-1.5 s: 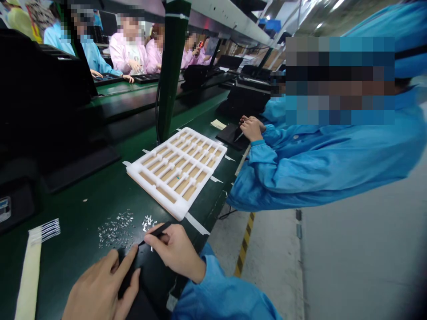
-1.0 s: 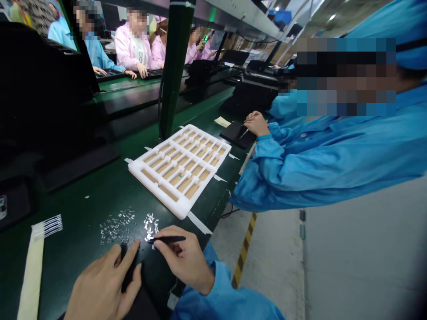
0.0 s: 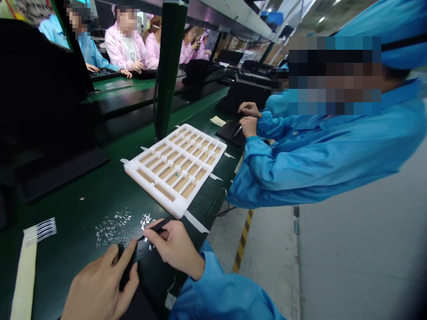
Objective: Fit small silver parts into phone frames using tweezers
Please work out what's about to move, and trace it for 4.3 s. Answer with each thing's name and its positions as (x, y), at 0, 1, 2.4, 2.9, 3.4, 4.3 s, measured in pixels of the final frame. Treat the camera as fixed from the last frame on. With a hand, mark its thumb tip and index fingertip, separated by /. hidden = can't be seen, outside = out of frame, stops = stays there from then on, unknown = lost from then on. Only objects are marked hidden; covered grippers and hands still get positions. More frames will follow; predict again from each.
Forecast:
black tweezers: (156, 228) (160, 228) (158, 225) (154, 226) (167, 237) (162, 241)
left hand: (129, 262)/(135, 241) (130, 262)/(131, 239) (130, 256)/(132, 231) (130, 255)/(125, 227) (133, 262)/(131, 242) (136, 267)/(138, 247)
right hand: (144, 232)/(144, 234) (148, 230)/(146, 231) (147, 227)/(145, 227) (141, 228)/(142, 228) (155, 239)/(151, 239) (151, 243)/(147, 244)

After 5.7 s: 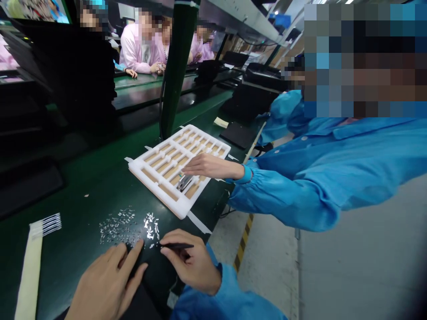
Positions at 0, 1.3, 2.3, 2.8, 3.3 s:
black tweezers: (175, 245) (174, 241) (171, 229) (176, 239) (174, 241)
right hand: (164, 247)/(159, 245) (162, 244)/(158, 243) (156, 232)/(157, 234) (165, 240)/(161, 240) (164, 244)/(159, 244)

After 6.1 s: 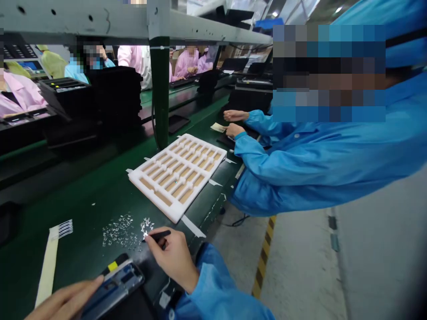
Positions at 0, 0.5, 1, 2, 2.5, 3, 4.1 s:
black tweezers: (157, 236) (157, 235) (158, 250) (133, 270) (135, 271) (136, 287) (133, 291)
phone frame with blue strips: hidden hidden (112, 312) (113, 319) (115, 318) (110, 318) outside
right hand: (147, 237)/(147, 238) (148, 235)/(147, 240) (139, 255)/(139, 259) (117, 281)/(118, 282) (119, 278)/(118, 282) (120, 293)/(111, 288) (121, 295)/(112, 293)

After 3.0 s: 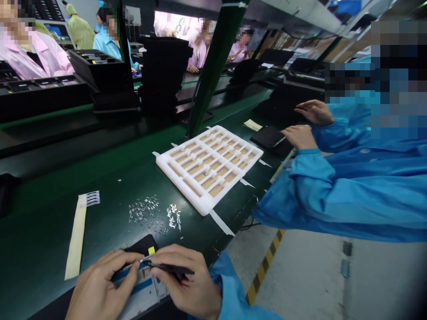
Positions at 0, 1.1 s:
left hand: (141, 265)/(144, 257) (120, 271)/(126, 260)

